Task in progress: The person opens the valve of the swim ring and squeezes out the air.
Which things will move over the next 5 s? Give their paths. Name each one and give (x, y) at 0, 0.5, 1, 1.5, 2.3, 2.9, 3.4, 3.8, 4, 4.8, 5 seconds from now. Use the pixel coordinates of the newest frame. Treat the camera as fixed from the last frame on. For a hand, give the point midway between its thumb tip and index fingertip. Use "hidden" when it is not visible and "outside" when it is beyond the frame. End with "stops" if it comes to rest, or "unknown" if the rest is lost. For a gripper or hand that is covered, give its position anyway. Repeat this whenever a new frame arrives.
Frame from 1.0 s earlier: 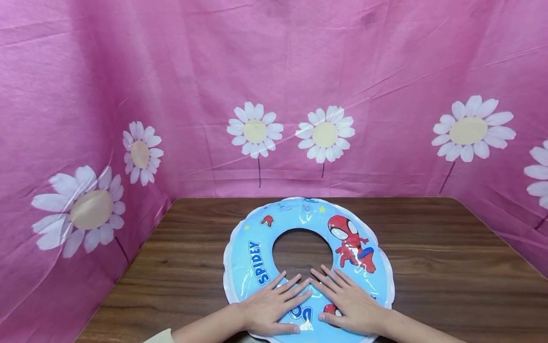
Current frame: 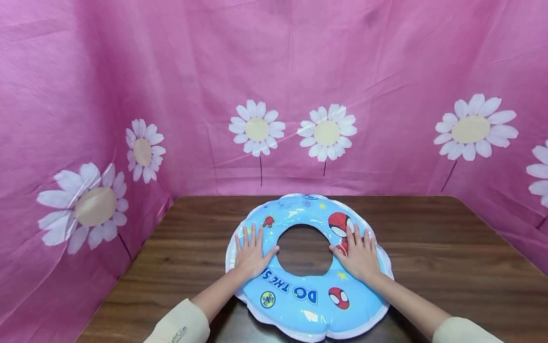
left hand: (274, 239) (268, 233) (279, 204) unknown
right hand: (346, 240) (354, 235) (339, 207) (331, 217) unknown

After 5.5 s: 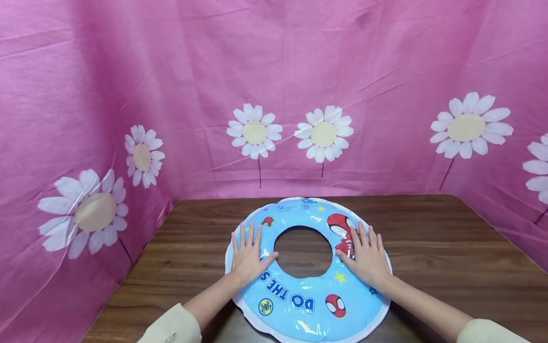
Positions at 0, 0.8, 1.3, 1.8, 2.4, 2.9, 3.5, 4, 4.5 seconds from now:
left hand: (275, 243) (270, 216) (283, 220) (282, 222) unknown
right hand: (351, 243) (352, 218) (333, 221) stops

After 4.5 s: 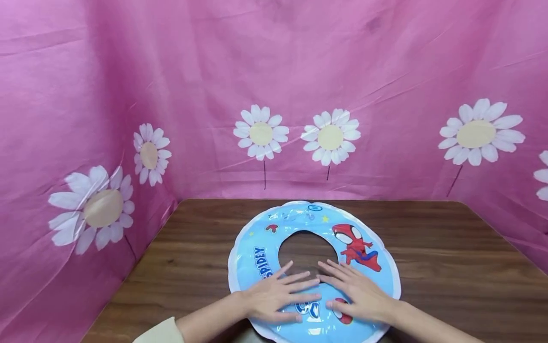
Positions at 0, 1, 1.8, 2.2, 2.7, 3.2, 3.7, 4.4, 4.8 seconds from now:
left hand: (317, 304) (281, 249) (267, 243) (282, 213) (285, 224) unknown
right hand: (327, 291) (354, 251) (361, 245) (343, 215) (337, 225) (336, 227) unknown

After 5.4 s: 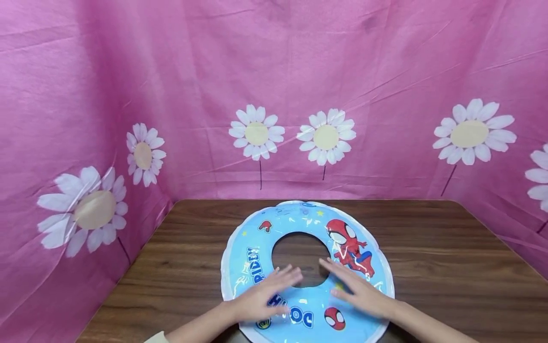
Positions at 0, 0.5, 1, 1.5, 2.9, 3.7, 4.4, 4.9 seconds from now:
left hand: (300, 293) (272, 251) (268, 249) (276, 212) (284, 223) (284, 223) (295, 232) (307, 322)
right hand: (331, 279) (352, 249) (356, 245) (339, 214) unknown

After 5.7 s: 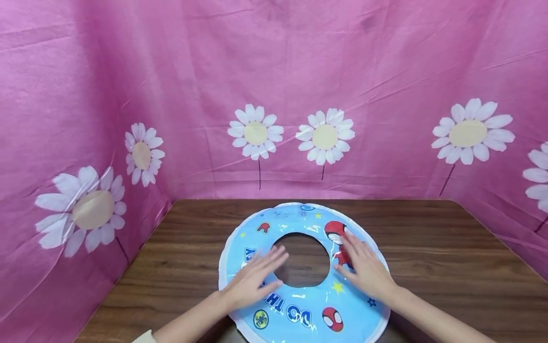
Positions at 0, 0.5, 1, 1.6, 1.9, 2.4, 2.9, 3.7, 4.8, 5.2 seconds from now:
left hand: (289, 271) (266, 256) (265, 239) (282, 222) unknown
right hand: (343, 257) (351, 254) (355, 235) (327, 223) (325, 225) unknown

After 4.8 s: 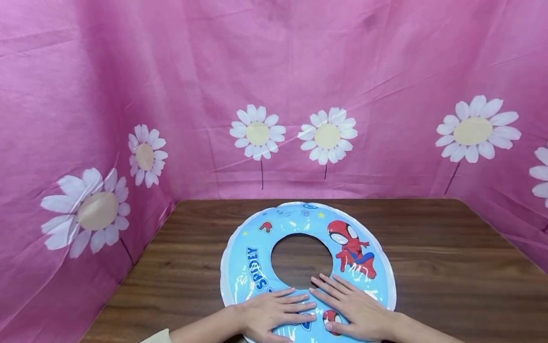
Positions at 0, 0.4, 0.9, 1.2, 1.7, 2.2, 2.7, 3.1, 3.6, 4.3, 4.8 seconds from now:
left hand: (311, 335) (310, 336) (285, 271) (271, 263) (266, 233) (287, 221) (288, 226) (288, 227) unknown
right hand: (324, 312) (326, 309) (347, 259) (356, 258) (359, 235) (333, 223) (330, 227) (330, 227) unknown

